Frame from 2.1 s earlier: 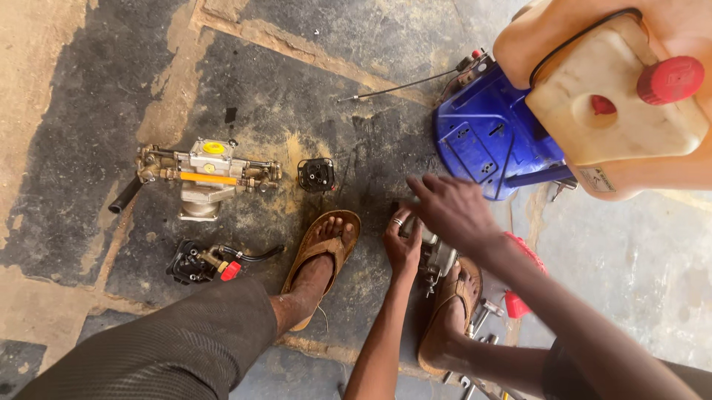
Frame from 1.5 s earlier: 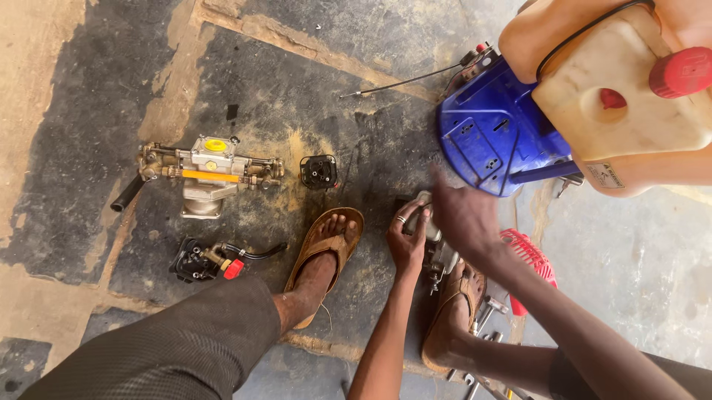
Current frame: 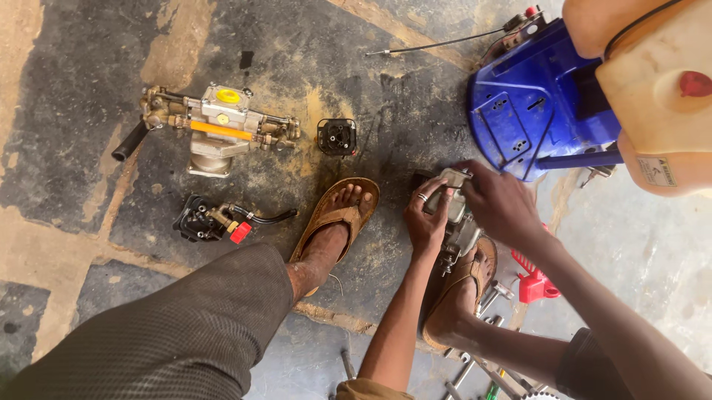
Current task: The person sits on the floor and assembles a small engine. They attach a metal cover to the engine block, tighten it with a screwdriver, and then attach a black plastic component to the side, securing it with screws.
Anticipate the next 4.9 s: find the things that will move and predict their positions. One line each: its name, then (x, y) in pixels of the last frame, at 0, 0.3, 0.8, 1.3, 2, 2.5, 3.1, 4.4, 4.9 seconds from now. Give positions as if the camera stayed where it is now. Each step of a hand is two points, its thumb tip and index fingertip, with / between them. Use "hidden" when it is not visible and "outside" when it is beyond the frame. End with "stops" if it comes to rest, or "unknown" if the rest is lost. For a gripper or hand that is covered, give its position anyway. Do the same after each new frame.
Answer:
teal T-handle screwdriver: (464, 178) (464, 186) (473, 175) (464, 177) (461, 200) (450, 182) (438, 164) hidden hidden
left hand: (449, 191)/(444, 180) (447, 193)/(445, 181) (451, 192)/(445, 180) (450, 192)/(445, 180) (450, 192)/(445, 178) (453, 194)/(443, 176) (470, 206)/(439, 177) (474, 215)/(447, 183) (479, 215)/(452, 186)
right hand: (466, 179)/(456, 160) (458, 200)/(454, 177) (464, 191)/(460, 176) (459, 175)/(460, 165) (462, 223)/(441, 191) (461, 200)/(441, 182) (436, 168)/(448, 170) (440, 189)/(442, 152) (423, 187)/(408, 194)

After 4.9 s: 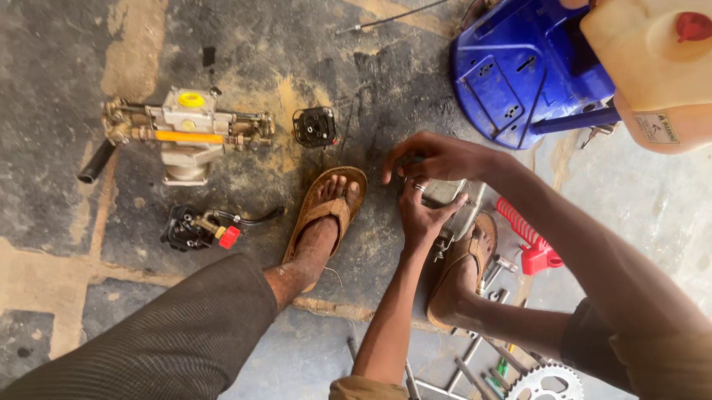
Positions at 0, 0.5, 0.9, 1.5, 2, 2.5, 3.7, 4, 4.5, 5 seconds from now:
teal T-handle screwdriver: hidden (427, 139) (445, 138) (470, 176) (513, 179) (510, 169) hidden hidden hidden hidden
left hand: (466, 195)/(436, 167) (470, 203)/(448, 172) (471, 206)/(445, 171) (471, 203)/(447, 172) (473, 205)/(451, 171) (473, 203)/(450, 169) (472, 201)/(447, 168) (469, 201)/(447, 166) (473, 202)/(449, 170) (479, 207)/(453, 169)
right hand: (401, 174)/(387, 183) (423, 145)/(411, 150) (433, 148)/(426, 148) (431, 139)/(433, 153) (483, 150)/(489, 154) (470, 154)/(477, 162) (453, 169)/(454, 177) (457, 150)/(460, 167) (458, 162)/(459, 169) (588, 229)/(581, 232)

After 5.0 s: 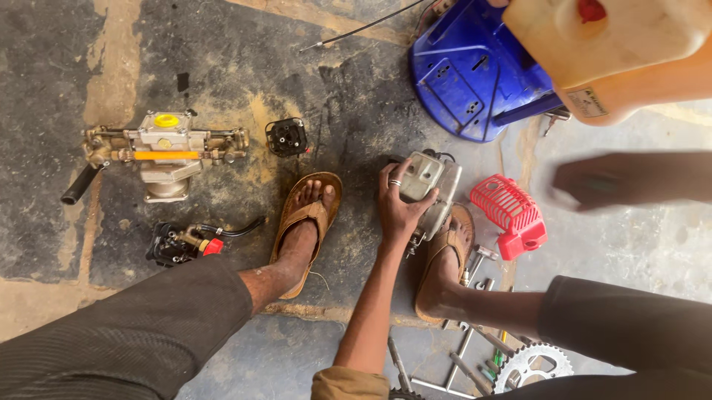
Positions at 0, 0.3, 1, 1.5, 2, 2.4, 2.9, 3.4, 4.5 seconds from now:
small metal engine: (427, 191) (443, 190) (439, 204) (460, 219) (453, 201) (439, 196) (399, 182) (396, 168) (450, 177)
left hand: (438, 190)/(410, 157) (440, 187)/(405, 151) (418, 193)/(387, 180) (454, 189)/(411, 169) (389, 148)/(388, 161) (426, 212)/(426, 208) (375, 187)/(375, 189) (368, 184)/(351, 181) (435, 187)/(391, 165)
right hand: (532, 196)/(528, 200) (618, 252)/(611, 250) (597, 250)/(592, 236) (585, 238)/(578, 200) (445, 229)/(460, 160) (455, 208)/(456, 159) (433, 192)/(433, 150) (431, 185)/(417, 142) (460, 182)/(450, 166)

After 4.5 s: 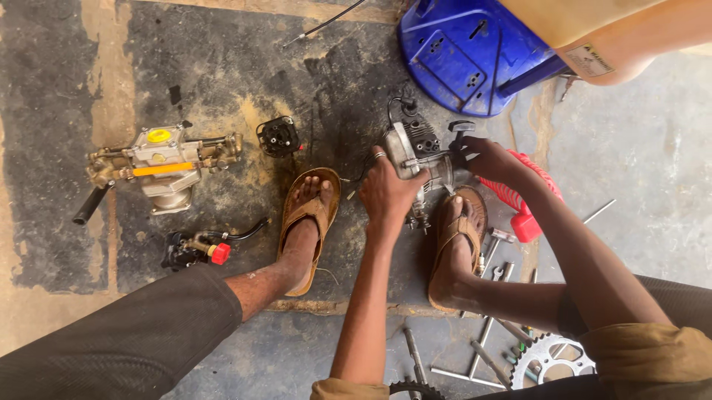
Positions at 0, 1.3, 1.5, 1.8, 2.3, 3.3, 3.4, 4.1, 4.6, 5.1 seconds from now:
small metal engine: (422, 164) (365, 96) (365, 96) (365, 96) (365, 96) (398, 165) (402, 167) (433, 182) (436, 185) (441, 187)
black plastic carburetor housing: (278, 136) (284, 131) (284, 131) (287, 135) (281, 124) (314, 106) (324, 107) (391, 113) (429, 123) (440, 126)
left hand: (428, 172)/(380, 153) (280, 152)/(271, 117) (280, 152)/(268, 130) (289, 160)/(273, 133) (293, 140)/(285, 119) (311, 103)/(327, 97) (328, 108)/(337, 100) (400, 120)/(398, 113) (439, 130)/(434, 119) (449, 136)/(442, 123)
right hand: (460, 163)/(449, 146) (475, 324)/(446, 298) (462, 334)/(436, 305) (478, 320)/(455, 295) (472, 291)/(449, 270) (418, 194)/(439, 154) (424, 196)/(437, 160) (452, 211)/(464, 170) (456, 209)/(469, 166) (463, 212)/(471, 171)

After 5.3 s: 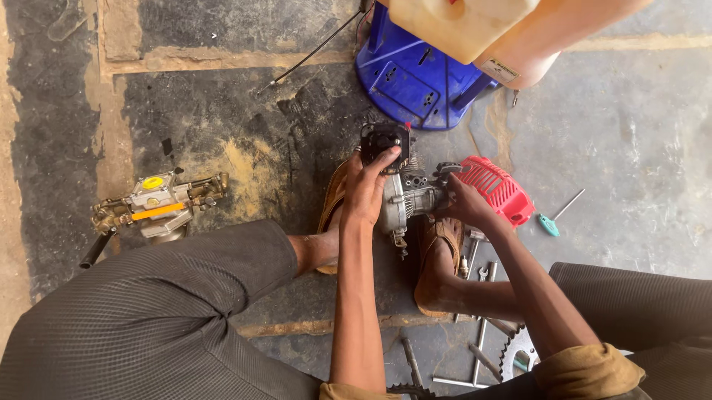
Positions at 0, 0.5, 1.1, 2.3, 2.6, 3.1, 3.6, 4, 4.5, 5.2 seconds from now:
small metal engine: (412, 201) (404, 175) stops
black plastic carburetor housing: (385, 146) (402, 158) (435, 172) (424, 183) (434, 181) (421, 161) (407, 162) (409, 165) (418, 172) (426, 172)
left hand: (393, 154)/(388, 142) (387, 158)/(397, 158) (432, 183)/(422, 171) (419, 197)/(408, 182) (424, 198)/(418, 185) (405, 166)/(401, 141) (379, 152)/(396, 131) (383, 152)/(406, 130) (395, 156)/(417, 134) (403, 152)/(430, 135)
right hand: (433, 215)/(439, 179) (436, 166)/(437, 149) (451, 182)/(442, 156) (446, 191)/(437, 169) (455, 195)/(443, 170) (432, 187)/(453, 153) (439, 191)/(441, 173) (443, 192)/(438, 180) (466, 182)/(465, 169) (506, 157)/(513, 142)

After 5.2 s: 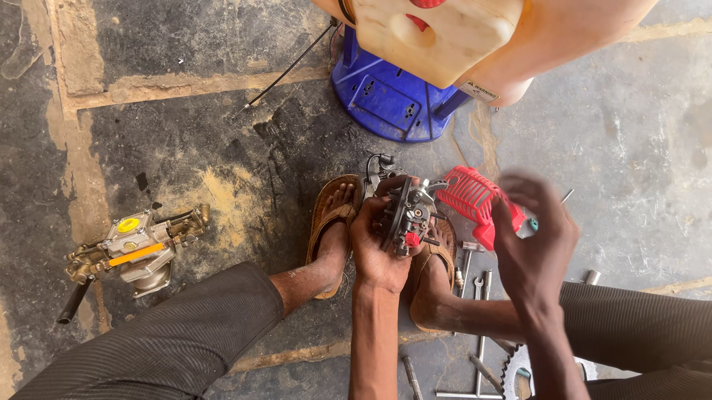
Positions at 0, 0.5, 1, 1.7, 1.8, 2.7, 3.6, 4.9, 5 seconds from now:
black plastic carburetor housing: (409, 217) (407, 211) (416, 192) (416, 211) (419, 217) (412, 213) (403, 195) (399, 181) (399, 181)
left hand: (384, 197)/(411, 177) (379, 195)/(403, 174) (401, 188)/(399, 167) (406, 220)/(400, 213) (410, 230)/(395, 220) (408, 229)/(399, 218) (399, 204)/(378, 213) (383, 185)/(369, 198) (385, 184)/(372, 200)
right hand: (493, 199)/(499, 182) (474, 201)/(477, 195) (436, 210)/(445, 183) (426, 217)/(430, 186) (430, 225)/(428, 193) (423, 222)/(422, 192) (417, 200)/(415, 172) (426, 179)/(418, 162) (425, 178)/(418, 162)

